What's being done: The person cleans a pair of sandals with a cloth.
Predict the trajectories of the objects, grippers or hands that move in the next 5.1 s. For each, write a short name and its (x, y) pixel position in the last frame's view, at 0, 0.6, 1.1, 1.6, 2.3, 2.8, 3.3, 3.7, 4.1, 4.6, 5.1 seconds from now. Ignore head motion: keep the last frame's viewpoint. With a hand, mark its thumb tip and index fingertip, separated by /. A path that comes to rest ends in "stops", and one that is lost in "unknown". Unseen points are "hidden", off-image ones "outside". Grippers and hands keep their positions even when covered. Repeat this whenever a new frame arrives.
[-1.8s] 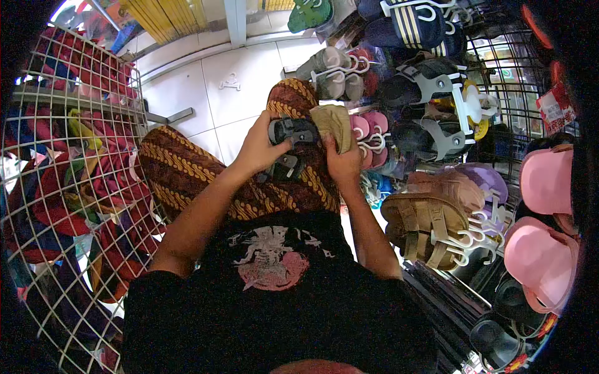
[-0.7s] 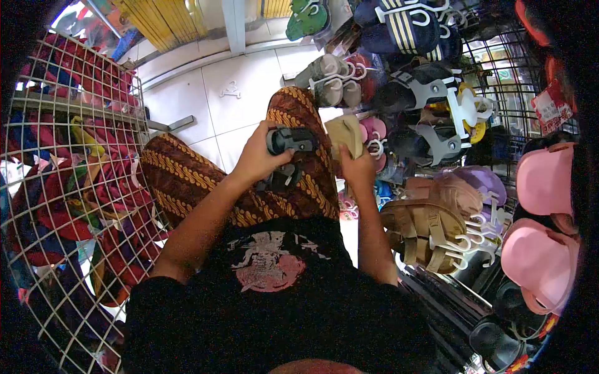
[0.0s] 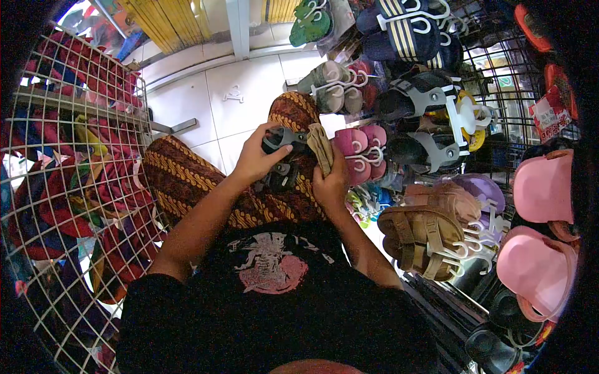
folded khaki cloth: (320, 147) (321, 149) (301, 191) (313, 182) (299, 188) (301, 187) (325, 161) (320, 164) (315, 174) (304, 169) (315, 176)
black sandal with grey straps: (285, 139) (285, 141) (286, 139) (290, 143) (273, 147) (276, 145) (282, 158) (281, 158) (280, 158) (279, 155) (278, 162)
black sandal with grey straps: (276, 177) (276, 177) (276, 177) (276, 177) (276, 177) (276, 177) (276, 177) (276, 177) (272, 175) (268, 173) (263, 171)
left hand: (289, 150)/(277, 125) (290, 148)/(277, 131) (285, 144)/(271, 130) (287, 146)/(277, 133) (260, 180)/(273, 137) (280, 163)/(276, 137) (271, 167)/(276, 145) (281, 165)/(276, 147) (279, 165)/(277, 148) (279, 159)/(277, 148) (264, 161)/(275, 144)
right hand: (321, 167)/(335, 144) (319, 168)/(335, 146) (313, 202)/(309, 177) (320, 205)/(321, 174) (302, 202)/(309, 171) (301, 200)/(312, 168) (324, 174)/(334, 153) (325, 179)/(327, 154) (339, 181)/(318, 160) (333, 174)/(311, 156) (324, 192)/(327, 167)

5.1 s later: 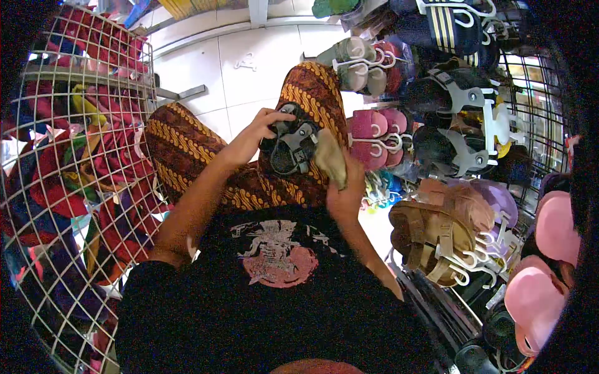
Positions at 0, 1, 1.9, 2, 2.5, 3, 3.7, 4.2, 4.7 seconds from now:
folded khaki cloth: (330, 158) (333, 147) (311, 157) (295, 156) (295, 145) (294, 144) (296, 144) (295, 144) (300, 143)
black sandal with grey straps: (292, 139) (306, 153) (250, 98) (259, 105) (272, 109) (272, 107) (270, 105) (268, 103) (275, 108)
black sandal with grey straps: (276, 150) hidden hidden hidden (243, 122) (245, 111) (244, 111) (242, 109) (250, 114)
left hand: (276, 137)/(290, 119) (320, 161)/(312, 141) (235, 86)/(244, 86) (245, 91)/(249, 91) (266, 104)/(260, 101) (262, 86)/(259, 92) (260, 87)/(257, 94) (255, 85)/(254, 91) (266, 88)/(265, 97)
right hand: (339, 176)/(345, 151) (335, 168)/(351, 141) (323, 172)/(325, 145) (313, 173)/(307, 143) (311, 165)/(304, 126) (311, 163)/(301, 126) (310, 163)/(306, 128) (312, 166)/(307, 130) (313, 161)/(309, 125)

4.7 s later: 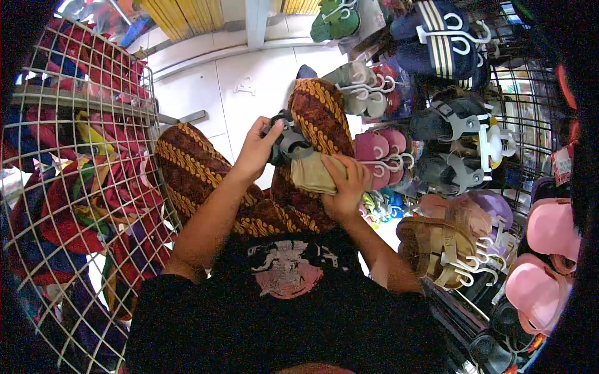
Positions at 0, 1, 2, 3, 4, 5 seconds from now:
folded khaki cloth: (314, 173) (316, 176) (346, 184) (343, 163) (269, 35) (247, 59)
black sandal with grey straps: (289, 140) (289, 144) (302, 175) (264, 137) (215, 57) (220, 62)
black sandal with grey straps: (278, 153) (281, 165) (288, 178) hidden hidden (209, 51)
left hand: (280, 121)/(278, 128) (298, 151)/(285, 139) (305, 194)/(305, 159) (251, 129)/(268, 118) (211, 47)/(213, 48) (229, 66)/(212, 54)
right hand: (327, 188)/(324, 156) (333, 197)/(327, 166) (340, 187)/(350, 179) (341, 173)/(355, 162) (274, 11)/(268, 22) (246, 53)/(245, 51)

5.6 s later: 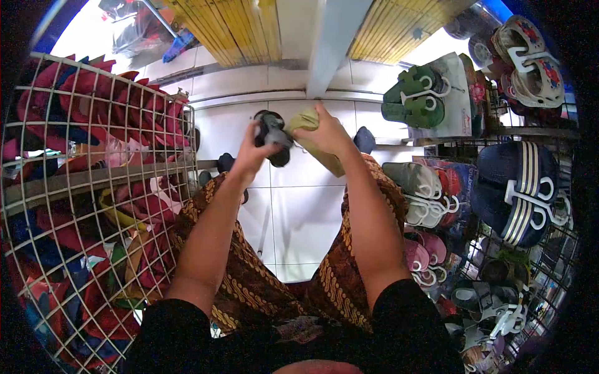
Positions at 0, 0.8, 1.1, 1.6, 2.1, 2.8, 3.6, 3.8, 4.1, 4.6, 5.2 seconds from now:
folded khaki cloth: (312, 140) (310, 144) (312, 145) (301, 189) (269, 335) (282, 186) (295, 160) (296, 164) (295, 165) (297, 164) (297, 169)
black sandal with grey straps: (273, 137) (273, 144) (276, 145) (242, 129) (255, 133) (251, 125) (253, 124) (252, 124) (254, 122) (250, 122) (259, 128)
black sandal with grey straps: hidden hidden hidden hidden hidden hidden (231, 119) (224, 120) (222, 119) (218, 117) (228, 121)
left hand: (281, 146)/(264, 122) (275, 147)/(269, 125) (275, 148)/(271, 127) (235, 123)/(241, 120) (248, 122)/(253, 122) (256, 126)/(246, 120) (247, 116)/(240, 119) (247, 117)/(237, 119) (249, 119)/(239, 120) (244, 117)/(236, 120) (247, 121)/(243, 126)
right hand: (293, 135)/(314, 107) (287, 132)/(309, 111) (289, 129)/(303, 115) (272, 162)/(263, 175) (229, 347)/(234, 358) (257, 158)/(252, 159) (278, 130)/(287, 124) (281, 132)/(292, 129) (284, 133)/(288, 133) (280, 135)/(287, 134) (279, 138)/(291, 133)

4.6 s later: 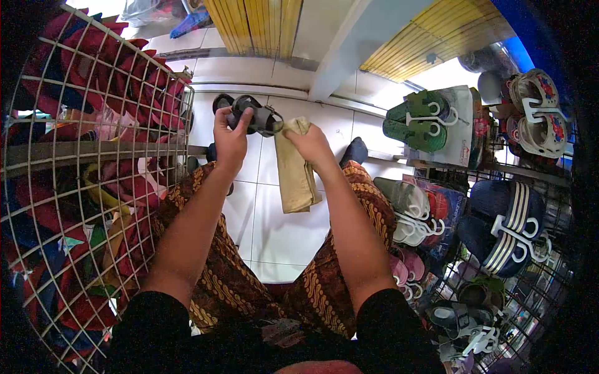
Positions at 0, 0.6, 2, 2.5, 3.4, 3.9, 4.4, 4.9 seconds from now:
folded khaki cloth: (295, 165) (294, 171) (291, 168) (345, 278) (348, 342) (348, 325) (338, 325) (358, 340)
black sandal with grey straps: (256, 116) (263, 123) (270, 114) (354, 226) (360, 320) (348, 299) (320, 287) (329, 290)
black sandal with grey straps: (225, 105) (236, 111) (247, 117) (284, 320) (327, 361) (316, 351) (305, 349) (305, 349)
left hand: (251, 110)/(241, 111) (253, 115)/(247, 118) (248, 99)/(252, 101) (274, 212)/(277, 190) (327, 313)/(329, 284) (318, 288)/(314, 282) (309, 281)/(315, 285) (321, 287)/(318, 279)
right hand: (283, 134)/(289, 133) (281, 136)/(293, 133) (283, 139)/(278, 132) (370, 261)/(361, 238) (371, 334)/(361, 321) (370, 315)/(359, 301) (337, 315)/(337, 298) (359, 335)/(374, 315)

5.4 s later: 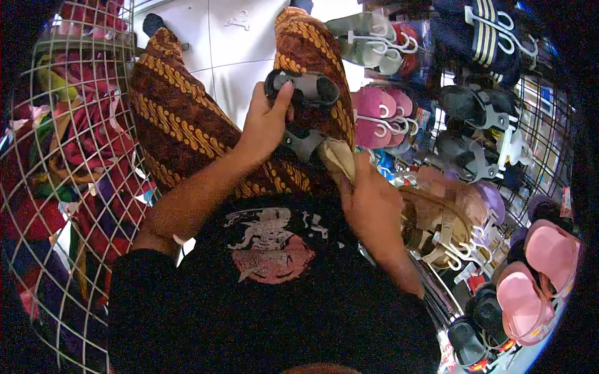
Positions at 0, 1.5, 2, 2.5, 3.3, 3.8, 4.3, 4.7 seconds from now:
folded khaki cloth: (338, 159) (327, 138) (359, 128) (318, 171) (373, 138) (330, 149) (343, 140) (356, 139)
black sandal with grey straps: (302, 89) (293, 56) (292, 56) (280, 67) (284, 67) (291, 63) (296, 63) (299, 60)
black sandal with grey straps: (303, 144) (287, 112) (299, 114) (315, 131) (318, 132) (319, 142) (321, 143) (318, 138)
left hand: (291, 84)/(290, 85) (274, 53)/(278, 66) (258, 57)/(281, 68) (261, 70)/(272, 81) (266, 70)/(272, 77) (273, 68)/(272, 77) (276, 67)/(277, 74) (278, 62)/(281, 72)
right hand: (348, 182)/(358, 163) (322, 151)/(336, 116) (339, 140)/(360, 118) (313, 193)/(321, 158) (375, 147)/(386, 131) (333, 163)/(343, 142) (338, 154)/(356, 143) (353, 153)/(370, 143)

